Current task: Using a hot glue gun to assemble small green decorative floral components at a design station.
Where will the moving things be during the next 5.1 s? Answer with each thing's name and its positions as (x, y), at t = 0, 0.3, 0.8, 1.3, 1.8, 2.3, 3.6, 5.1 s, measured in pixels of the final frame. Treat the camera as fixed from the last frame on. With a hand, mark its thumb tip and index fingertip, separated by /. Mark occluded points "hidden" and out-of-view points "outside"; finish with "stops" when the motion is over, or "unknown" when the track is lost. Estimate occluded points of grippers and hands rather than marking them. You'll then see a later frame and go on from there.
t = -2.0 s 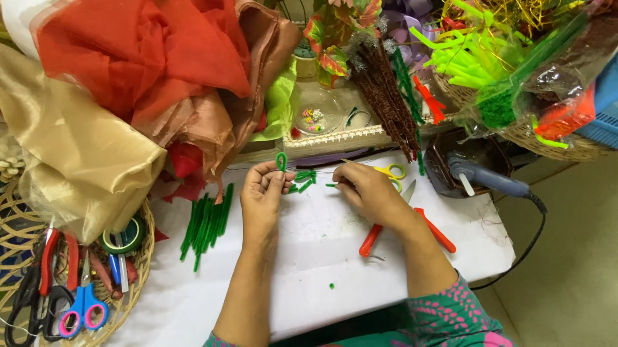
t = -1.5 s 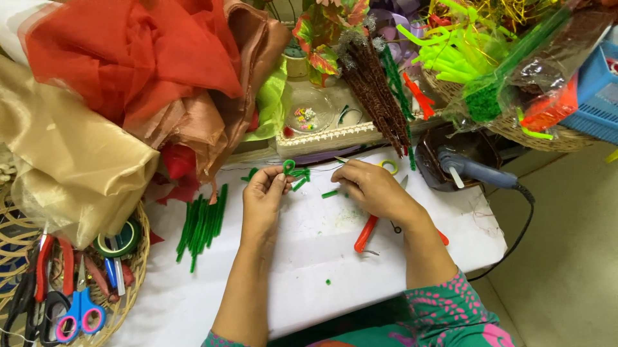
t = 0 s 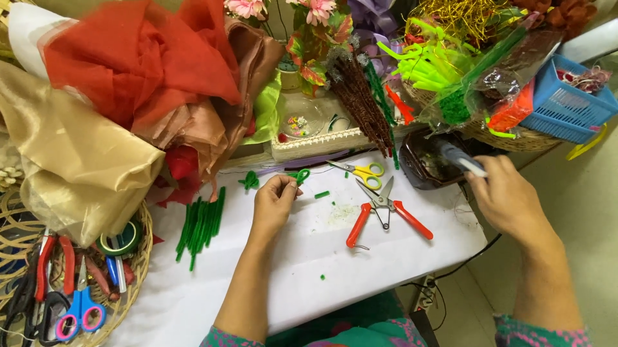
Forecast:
blue-grey hot glue gun: (460, 159) (446, 204) (378, 204) (374, 204) (375, 205) (371, 206) (371, 209) (366, 212)
green pipe cleaner loop: (302, 176) (315, 179) (323, 182) stops
left hand: (294, 184)/(298, 185) (303, 186)/(305, 192) (311, 189)/(309, 201) (312, 192)/(308, 201) (312, 192)/(313, 198) (314, 191)/(315, 199) (312, 194)/(310, 200) (312, 192)/(315, 196)
right hand: (471, 176)/(476, 162) (441, 234)/(440, 215) (375, 228)/(373, 219) (369, 225)/(371, 225) (372, 227)/(377, 231) (366, 222)/(374, 227) (371, 224)/(379, 229) (365, 229)/(366, 215)

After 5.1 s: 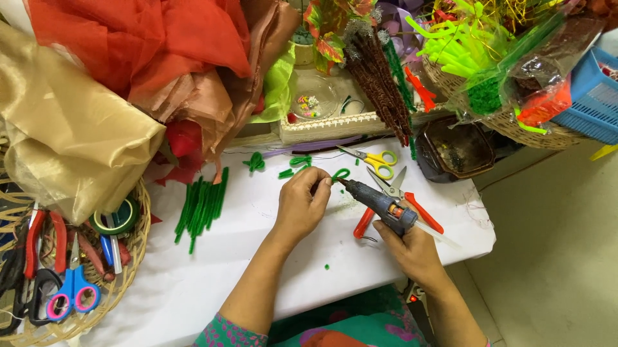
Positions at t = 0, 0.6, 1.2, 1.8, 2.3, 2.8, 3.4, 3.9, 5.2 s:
blue-grey hot glue gun: (382, 205) (383, 205) (382, 204) (386, 201) (420, 200) (479, 164) (472, 160) stops
green pipe cleaner loop: (340, 174) (340, 175) (340, 175) (339, 176) (334, 171) (311, 157) (307, 157) (312, 173) (322, 184)
left hand: (326, 180)/(328, 185) (325, 179)/(329, 186) (325, 179)/(328, 186) (325, 179)/(328, 187) (321, 177)/(323, 182) (298, 165)/(300, 172) (295, 165)/(295, 174) (301, 178)/(301, 182) (311, 186)/(308, 192)
right hand: (379, 223)/(380, 207) (378, 225)/(383, 233) (381, 228)/(384, 234) (383, 222)/(386, 226) (411, 221)/(412, 221) (480, 180)/(483, 161) (505, 175)/(502, 147) (346, 185)/(345, 178) (332, 177)/(329, 178)

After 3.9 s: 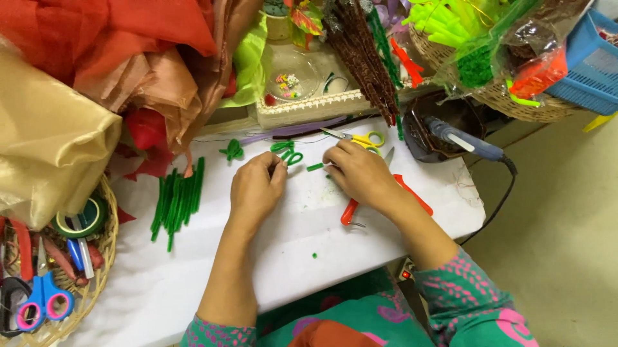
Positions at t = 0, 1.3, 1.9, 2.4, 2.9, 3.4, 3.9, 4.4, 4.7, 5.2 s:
green pipe cleaner loop: (293, 159) (304, 171) stops
short green pipe cleaner piece: (315, 167) (305, 168) (304, 169) (305, 168) (305, 169) (305, 169) (306, 168) (304, 166) stops
left hand: (281, 165)/(281, 170) (292, 174)/(290, 180) (291, 173)/(290, 180) (292, 172)/(290, 180) (293, 173)/(291, 181) (294, 177)/(292, 179) (293, 177)/(287, 177) (293, 178)/(287, 171) stops
right hand: (329, 171)/(328, 163) (314, 163)/(311, 164) (312, 163)/(309, 163) (316, 165)/(312, 165) (319, 169)/(314, 168) (322, 170)/(314, 169) (317, 165)/(312, 163) (316, 167)/(312, 165) (312, 168)/(306, 165) (313, 170)/(307, 171)

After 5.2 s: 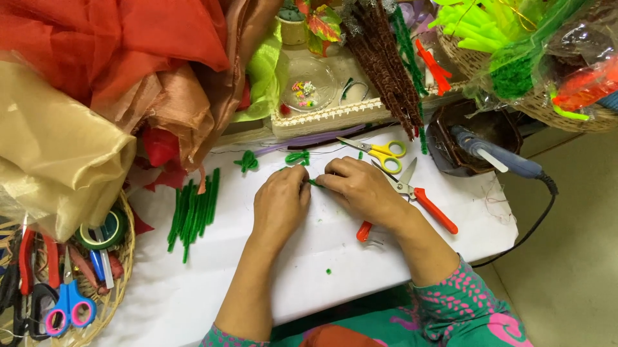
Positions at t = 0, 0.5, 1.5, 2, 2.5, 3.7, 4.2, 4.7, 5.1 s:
right hand: (328, 184)/(322, 185) (336, 174)/(330, 171) (333, 179)/(329, 178) (331, 186)/(326, 185) (329, 180)/(320, 178) (334, 172)/(330, 168) (338, 178)/(332, 177) (336, 182)/(331, 181) (328, 189)/(319, 187)

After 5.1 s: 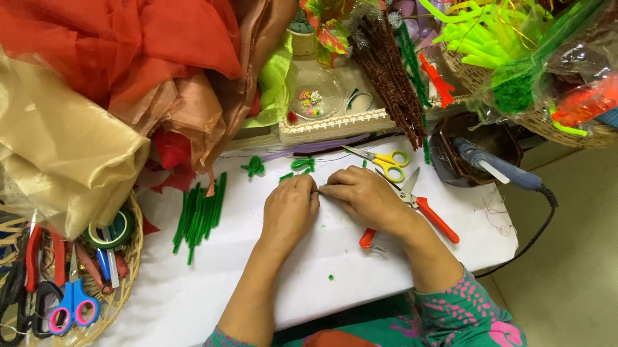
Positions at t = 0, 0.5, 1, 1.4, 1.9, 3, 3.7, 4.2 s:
green pipe cleaner loop: (320, 191) (327, 188) (326, 191) (329, 189) (332, 187) (335, 184) stops
short green pipe cleaner piece: (326, 189) (327, 188) (326, 191) (329, 189) (332, 187) (335, 184) stops
left hand: (313, 194)/(311, 195) (313, 195)/(311, 195) (310, 193)/(312, 194) (312, 193)/(314, 194) (318, 189)/(318, 190) (325, 186)/(325, 189) (328, 184)/(328, 189) (333, 189)/(338, 195)
right hand: (333, 195)/(324, 193) (340, 184)/(330, 182) (339, 191)/(330, 189) (337, 186)/(330, 178) (334, 190)/(329, 180) (339, 182)/(332, 177) (342, 180)/(339, 182) (346, 175)/(337, 173)

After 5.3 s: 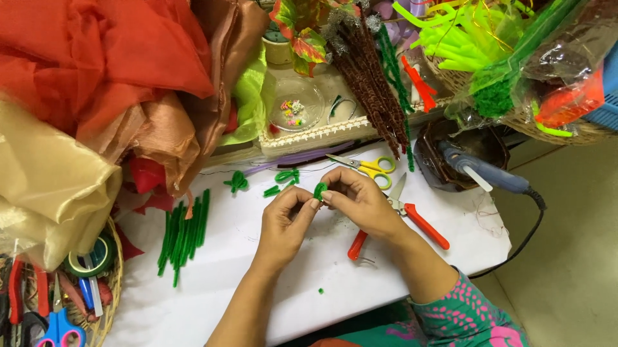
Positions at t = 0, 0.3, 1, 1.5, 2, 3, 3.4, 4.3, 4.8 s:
right hand: (324, 194)/(320, 188) (323, 194)/(324, 192) (322, 188)/(319, 191) (323, 186)/(323, 199) (316, 189)/(305, 180) (319, 189)/(310, 183) (322, 186)/(314, 178) (328, 186)/(321, 178) (329, 185)/(321, 182)

